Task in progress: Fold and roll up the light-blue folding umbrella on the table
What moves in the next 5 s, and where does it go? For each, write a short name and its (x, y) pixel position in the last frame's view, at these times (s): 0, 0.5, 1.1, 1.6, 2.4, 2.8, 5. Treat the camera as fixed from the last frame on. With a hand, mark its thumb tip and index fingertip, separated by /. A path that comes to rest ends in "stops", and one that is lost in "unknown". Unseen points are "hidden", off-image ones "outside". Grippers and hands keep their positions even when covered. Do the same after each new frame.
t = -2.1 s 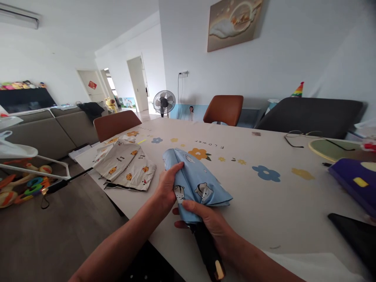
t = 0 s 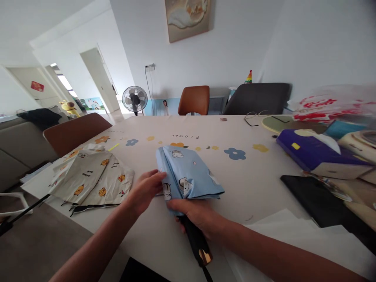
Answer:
light-blue folding umbrella: (183, 182) (175, 187) (178, 187) (183, 189) (181, 185) (171, 185) (158, 201)
left hand: (165, 171)/(165, 170) (170, 168)/(174, 167) (167, 163)/(177, 168) (193, 163)/(201, 160) (158, 161)/(161, 165) (124, 197)/(127, 200) (129, 162)/(132, 163)
right hand: (169, 204)/(173, 208) (168, 190)/(163, 199) (167, 209)/(167, 218) (167, 208)/(168, 214) (167, 205)/(170, 211) (165, 198)/(170, 208) (156, 240)/(179, 259)

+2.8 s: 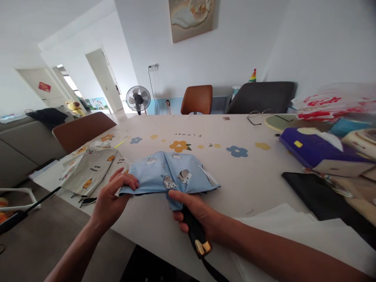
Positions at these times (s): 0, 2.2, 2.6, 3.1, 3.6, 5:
light-blue folding umbrella: (174, 179) (163, 192) (161, 195) (161, 195) (160, 194) (172, 185)
left hand: (131, 189)/(133, 191) (135, 157)/(138, 158) (132, 158)/(135, 158) (130, 160)/(132, 160) (132, 162)/(134, 162) (148, 166)/(165, 170)
right hand: (169, 191)/(174, 200) (161, 227)/(182, 244) (157, 221)/(154, 211) (158, 216)/(162, 202) (156, 219)/(154, 206) (154, 219)/(158, 215)

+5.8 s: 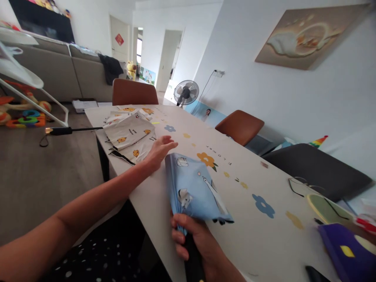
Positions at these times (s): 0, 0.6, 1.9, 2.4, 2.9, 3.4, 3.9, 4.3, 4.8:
light-blue folding umbrella: (191, 193) (191, 196) (181, 193) (212, 182) (226, 188) (215, 188) (208, 180) stops
left hand: (179, 143)/(176, 139) (206, 173)/(213, 180) (141, 174)/(142, 184) (176, 162)/(182, 166) (214, 158)/(207, 140) (210, 155)/(211, 157) (206, 149)/(208, 147) (205, 149)/(205, 147) (200, 145)/(202, 147)
right hand: (176, 213)/(177, 224) (178, 211)/(177, 217) (180, 211)/(183, 225) (198, 196)/(203, 218) (192, 202)/(198, 222) (192, 204)/(198, 221) (190, 197)/(187, 193) (191, 197)/(192, 195) (189, 197)/(188, 202)

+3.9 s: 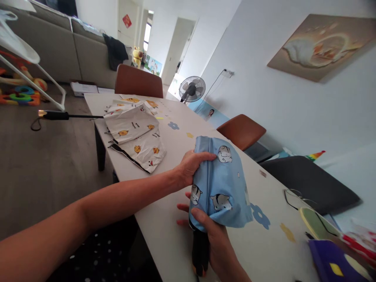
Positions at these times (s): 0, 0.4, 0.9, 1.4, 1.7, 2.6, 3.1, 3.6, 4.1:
light-blue folding umbrella: (215, 190) (213, 190) (212, 191) (207, 191) (213, 194) (215, 196) (217, 202) (217, 207) (222, 205)
left hand: (217, 156)/(218, 154) (215, 156)/(214, 153) (209, 150)/(210, 152) (203, 150)/(202, 150) (212, 156)/(211, 159) (215, 168)/(218, 176) (205, 159)/(203, 149) (237, 204)/(252, 217) (237, 173)/(241, 180)
right hand: (195, 206)/(189, 199) (195, 206)/(194, 202) (192, 204)/(189, 209) (193, 209)/(187, 202) (193, 207)/(193, 219) (199, 209)/(191, 207) (199, 208)/(194, 215) (200, 210)/(197, 217) (198, 206)/(197, 212)

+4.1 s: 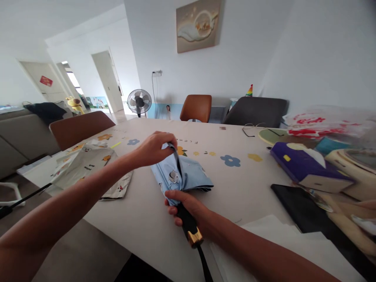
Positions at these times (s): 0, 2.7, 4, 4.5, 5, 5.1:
light-blue folding umbrella: (178, 178) (172, 192) (157, 185) (157, 186) (159, 190) (159, 189)
left hand: (169, 148)/(176, 151) (132, 159)/(139, 156) (129, 161)/(127, 157) (131, 166)/(135, 162) (134, 167)/(137, 163) (134, 167)/(137, 163)
right hand: (167, 192)/(168, 197) (150, 233)/(161, 232) (151, 223)/(153, 194) (150, 229)/(147, 197) (149, 224)/(150, 198) (150, 222)/(151, 198)

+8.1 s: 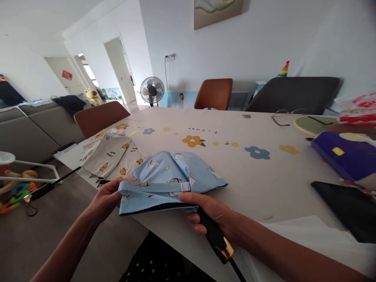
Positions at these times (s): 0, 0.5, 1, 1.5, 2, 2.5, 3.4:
light-blue folding umbrella: (176, 185) (176, 182) (190, 172) (190, 178) (183, 180) (179, 181) (177, 181)
left hand: (131, 189)/(132, 188) (127, 202)/(130, 205) (177, 183)/(167, 162) (163, 128)/(168, 135) (157, 133)/(161, 134) (152, 134)/(155, 135) (147, 140)/(151, 141)
right hand: (180, 194)/(184, 201) (184, 200)/(191, 206) (178, 200)/(191, 219) (181, 217)/(199, 237) (182, 215)/(201, 241) (180, 214)/(171, 209) (175, 211)/(174, 213)

